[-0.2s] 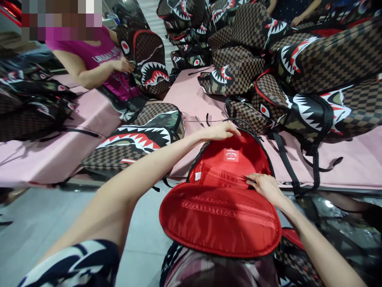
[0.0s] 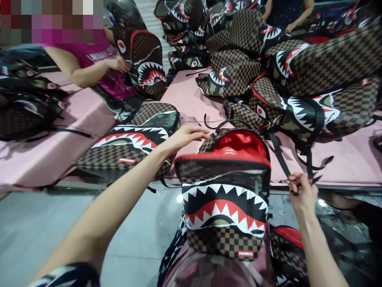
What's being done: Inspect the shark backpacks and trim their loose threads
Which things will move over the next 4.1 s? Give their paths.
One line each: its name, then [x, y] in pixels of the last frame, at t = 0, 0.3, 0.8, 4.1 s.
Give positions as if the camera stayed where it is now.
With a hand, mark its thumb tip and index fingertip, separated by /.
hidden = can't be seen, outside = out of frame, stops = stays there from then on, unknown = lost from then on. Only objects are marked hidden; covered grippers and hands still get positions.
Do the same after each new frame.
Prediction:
checkered camo shark backpack: [226, 195] [224, 202] [229, 220] [214, 211]
small dark thread snips: [307, 183] [273, 208] [301, 240] [242, 253]
left hand: [205, 135]/[209, 133] [188, 182]/[192, 184] [203, 190]/[201, 196] [238, 255]/[225, 248]
right hand: [298, 174]/[286, 176] [271, 201]/[266, 203] [276, 226]/[281, 193] [237, 251]/[224, 239]

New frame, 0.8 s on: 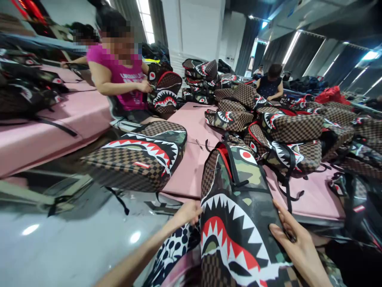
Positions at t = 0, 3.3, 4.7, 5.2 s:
checkered camo shark backpack: [236, 223] [231, 205] [221, 227] [220, 224]
small dark thread snips: [288, 234] [250, 244] [221, 272] hidden
left hand: [210, 201]/[206, 208] [246, 247]/[237, 241] [206, 269]/[210, 263] [190, 274]/[195, 284]
right hand: [272, 224]/[273, 202] [246, 242]/[236, 234] [229, 272]/[228, 277] [218, 281]/[213, 277]

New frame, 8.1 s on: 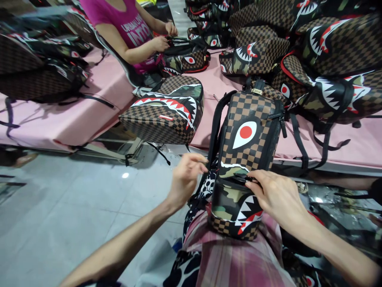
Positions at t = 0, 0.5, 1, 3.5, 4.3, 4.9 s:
checkered camo shark backpack: [245, 165] [251, 163] [245, 162] [249, 172] [246, 174] [260, 176]
small dark thread snips: [251, 180] [265, 175] [234, 168] hidden [260, 177] [275, 186]
left hand: [197, 165]/[204, 161] [239, 182]/[246, 179] [219, 166]/[224, 166] [227, 158]/[227, 158] [256, 152]/[260, 150] [272, 163]/[308, 147]
right hand: [250, 181]/[248, 178] [261, 179]/[260, 171] [246, 173]/[239, 166] [278, 217]/[252, 203] [268, 180]/[248, 164] [275, 190]/[269, 182]

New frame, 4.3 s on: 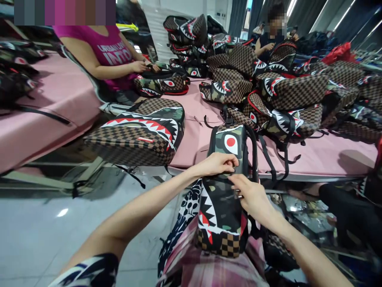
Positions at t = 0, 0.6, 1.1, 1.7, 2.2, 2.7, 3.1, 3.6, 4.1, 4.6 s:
checkered camo shark backpack: [226, 191] [238, 192] [243, 188] [251, 183] [251, 184] [248, 187] [247, 186] stops
small dark thread snips: [238, 192] [250, 199] [259, 209] [257, 222] [255, 233] [256, 231] [256, 229] [252, 200] [257, 199] [262, 197]
left hand: [233, 170]/[236, 168] [247, 178]/[270, 163] [251, 181]/[259, 169] [235, 206]/[239, 212] [237, 205]/[239, 207] [233, 192]/[235, 196] [237, 193]/[235, 195] [234, 192]/[233, 193] [233, 191]/[231, 193] [231, 187]/[229, 195]
right hand: [244, 194]/[227, 181] [251, 202]/[246, 196] [260, 209]/[250, 202] [253, 217]/[246, 214] [255, 217]/[246, 212] [255, 216]/[247, 212] [257, 215]/[247, 209] [253, 200]/[252, 200] [246, 194]/[248, 200] [257, 196]/[256, 193]

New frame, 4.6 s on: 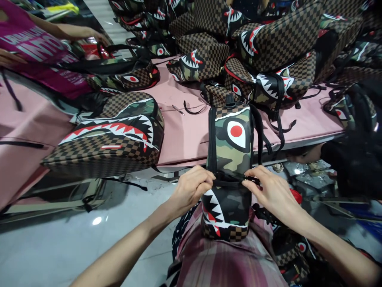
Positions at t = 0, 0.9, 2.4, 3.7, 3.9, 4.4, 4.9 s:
checkered camo shark backpack: [230, 173] [233, 166] [235, 168] [236, 168] [237, 167] [233, 167] [220, 170]
small dark thread snips: [252, 180] hidden [248, 208] [248, 208] [253, 222] [247, 217] [251, 179]
left hand: [212, 178]/[214, 186] [222, 198]/[228, 200] [226, 183]/[224, 188] [232, 187]/[229, 187] [227, 200]/[230, 200] [228, 196]/[229, 193] [209, 171]/[204, 181]
right hand: [245, 180]/[246, 176] [244, 186]/[245, 192] [249, 199]/[243, 203] [250, 199]/[243, 201] [252, 208]/[242, 202] [244, 203]/[238, 202] [245, 178]/[242, 172]

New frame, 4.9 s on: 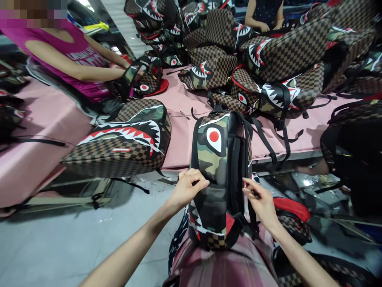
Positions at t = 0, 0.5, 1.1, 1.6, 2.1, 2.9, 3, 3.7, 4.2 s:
checkered camo shark backpack: [218, 179] [224, 176] [228, 175] [227, 179] [224, 176] [228, 175] [228, 175] [224, 181] [212, 195]
small dark thread snips: [251, 190] [245, 187] [245, 185] [260, 182] [248, 185] [244, 184] [244, 184] [265, 175] [271, 141]
left hand: [208, 180]/[203, 189] [236, 182]/[233, 185] [233, 174]/[232, 177] [226, 174]/[230, 179] [236, 178]/[234, 182] [231, 177]/[234, 181] [231, 177]/[234, 181] [198, 136]/[202, 135] [194, 143]/[199, 150]
right hand: [245, 189]/[242, 182] [241, 184]/[240, 189] [241, 184]/[241, 182] [254, 181]/[253, 178] [247, 187]/[246, 185] [241, 184]/[239, 182] [240, 184]/[238, 182] [263, 177]/[263, 173] [256, 134]/[255, 126]

